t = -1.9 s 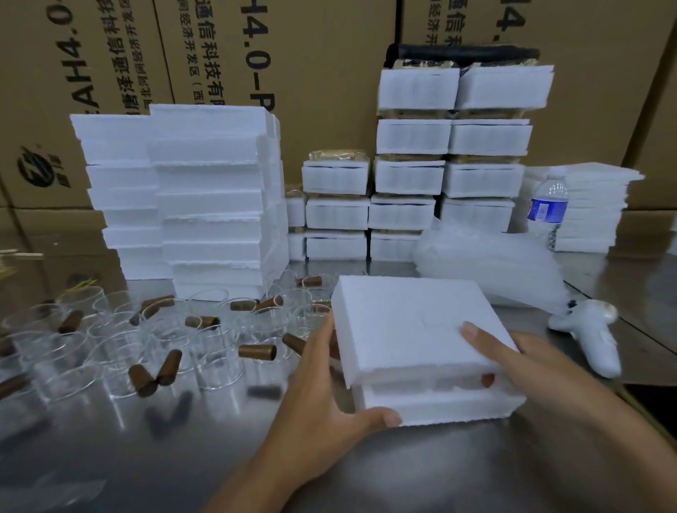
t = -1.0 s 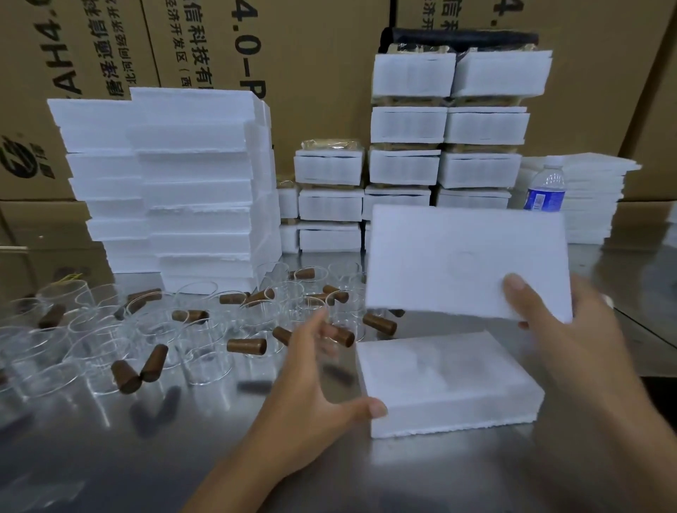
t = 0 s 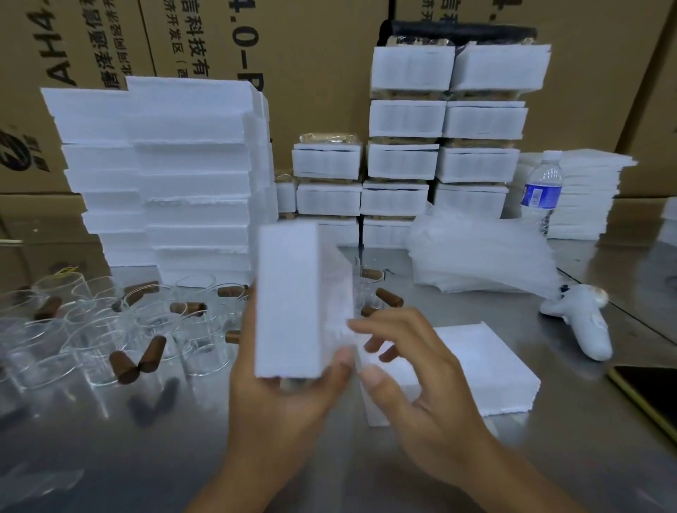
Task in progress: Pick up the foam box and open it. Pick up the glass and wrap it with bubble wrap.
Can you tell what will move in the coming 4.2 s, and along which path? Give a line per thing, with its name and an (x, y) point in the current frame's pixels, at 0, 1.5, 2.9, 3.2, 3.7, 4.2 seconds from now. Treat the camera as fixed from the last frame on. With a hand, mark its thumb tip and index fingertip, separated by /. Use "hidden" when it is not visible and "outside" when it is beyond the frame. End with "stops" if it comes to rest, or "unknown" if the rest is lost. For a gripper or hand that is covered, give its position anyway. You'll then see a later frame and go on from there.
white foam box lid: (301, 299) (306, 375) stops
glass cup with wooden handle: hidden (353, 315) (326, 275) (323, 277) (318, 269) (292, 247)
bubble wrap sheet: (481, 252) (481, 252) (481, 252) (472, 247) (442, 187) (348, 296)
left hand: (362, 346)/(296, 288) (361, 300)/(365, 292) (307, 256)/(325, 249) (306, 261)/(324, 250) (303, 242)/(320, 241) (259, 225)/(296, 224)
right hand: (357, 356)/(342, 317) (375, 317)/(379, 325) (457, 244)/(470, 244) (449, 268)/(461, 257) (459, 195)/(459, 195) (317, 329)/(322, 330)

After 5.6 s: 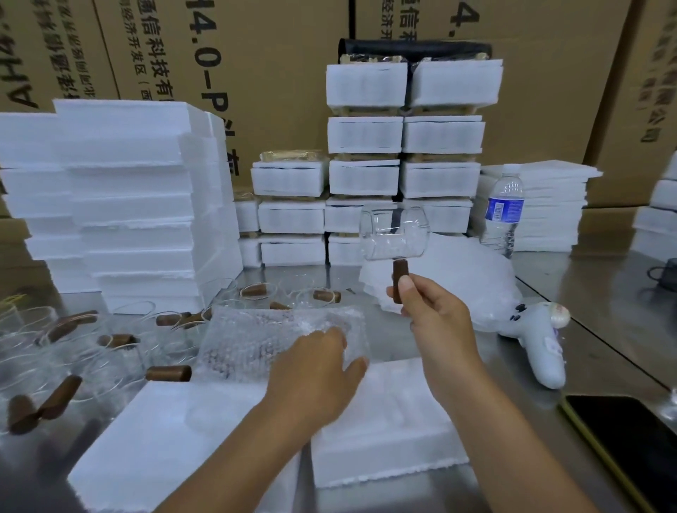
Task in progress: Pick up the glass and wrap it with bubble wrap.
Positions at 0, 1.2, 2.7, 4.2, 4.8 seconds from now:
glass cup with wooden handle: (394, 233) (360, 314) (276, 299) (275, 325) (289, 331)
bubble wrap sheet: (280, 341) (293, 319) (285, 292) (321, 279) (333, 285)
left hand: (367, 347)/(348, 336) (339, 300)/(349, 304) (243, 276)/(254, 254) (275, 298)/(290, 278) (309, 351)/(297, 322)
right hand: (400, 277)/(391, 281) (353, 325)/(348, 336) (360, 277)/(322, 296) (342, 296)/(330, 300) (354, 290)/(352, 306)

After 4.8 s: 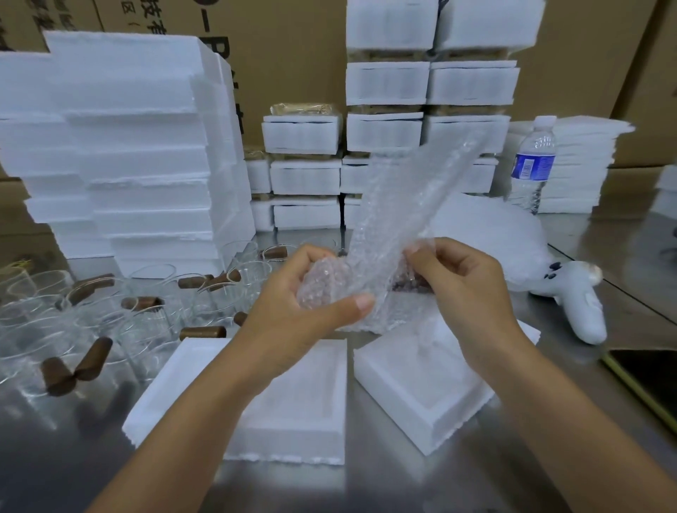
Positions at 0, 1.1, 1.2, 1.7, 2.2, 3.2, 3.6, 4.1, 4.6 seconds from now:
glass cup with wooden handle: (338, 288) (351, 298) (351, 297) (361, 305) (350, 300) (361, 287) (373, 293) (419, 330) (404, 335)
bubble wrap sheet: (386, 238) (359, 263) (359, 268) (372, 279) (350, 292) (368, 288) (380, 292) (420, 330) (406, 334)
left hand: (369, 306)/(349, 277) (393, 323)/(382, 266) (392, 325)/(380, 272) (401, 341)/(374, 233) (390, 333)/(366, 255) (392, 313)/(359, 245) (422, 337)/(366, 255) (385, 346)/(394, 307) (362, 327)/(360, 292)
right hand: (404, 245)/(399, 262) (372, 283)/(370, 274) (356, 295)/(372, 265) (379, 271)/(397, 242) (365, 266)/(389, 278) (421, 233)/(384, 229) (410, 231)/(400, 250) (431, 263)/(431, 270) (421, 295)/(419, 306)

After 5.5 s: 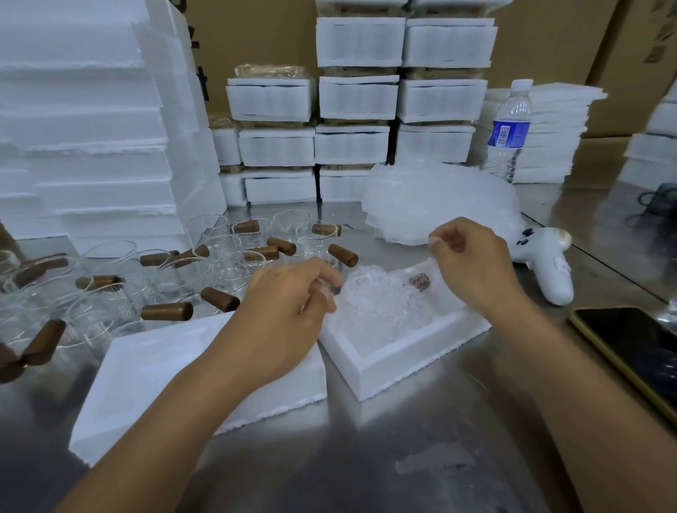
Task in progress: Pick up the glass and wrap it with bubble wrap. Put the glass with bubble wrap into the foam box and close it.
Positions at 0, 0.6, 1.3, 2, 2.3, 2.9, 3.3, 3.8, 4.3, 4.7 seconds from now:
white foam box lid: (196, 381) (196, 381) (179, 380) (312, 187) (374, 219) (396, 271) (397, 281) (401, 290) (415, 290) (419, 283)
white foam box base: (402, 333) (391, 341) (397, 339) (397, 339) (397, 339) (397, 339) (397, 339) (398, 366) (412, 366) (413, 355)
left hand: (318, 280)/(347, 282) (335, 280)/(335, 253) (305, 386)/(313, 250) (272, 177)/(158, 125) (304, 207)/(238, 170) (289, 234)/(306, 226) (305, 248)/(314, 230) (310, 256)/(331, 238) (339, 265)/(335, 239) (333, 264)/(338, 241)
right hand: (431, 234)/(425, 238) (428, 270)/(460, 287) (464, 253)/(455, 262) (483, 215)/(473, 222) (463, 208)/(414, 239) (467, 229)/(467, 246) (455, 235)/(442, 239) (451, 247)/(445, 263) (460, 244)/(459, 258) (471, 249)/(443, 254)

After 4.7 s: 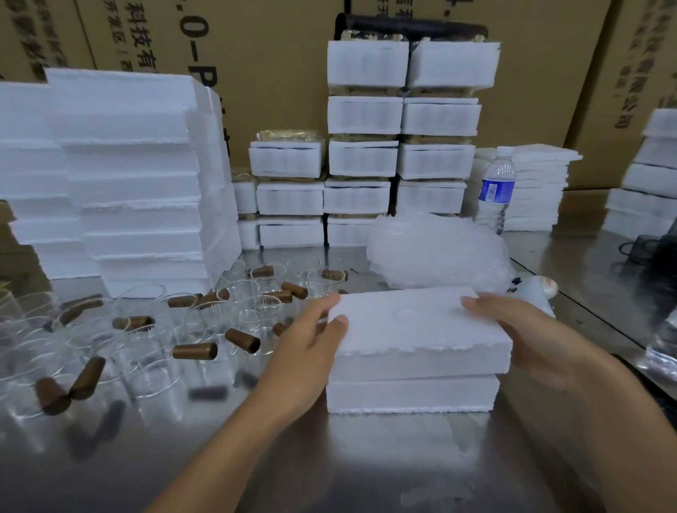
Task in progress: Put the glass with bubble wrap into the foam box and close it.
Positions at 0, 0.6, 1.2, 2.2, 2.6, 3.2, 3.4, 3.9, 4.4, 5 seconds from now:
white foam box lid: (418, 331) (412, 321) (404, 315) hidden hidden (331, 232) stops
white foam box base: (413, 393) (407, 387) (388, 370) hidden hidden (334, 262) stops
left hand: (344, 311)/(347, 291) (364, 336)/(335, 277) (359, 328)/(323, 267) unknown
right hand: (460, 302)/(438, 303) (458, 321)/(472, 310) (450, 311)/(438, 304) unknown

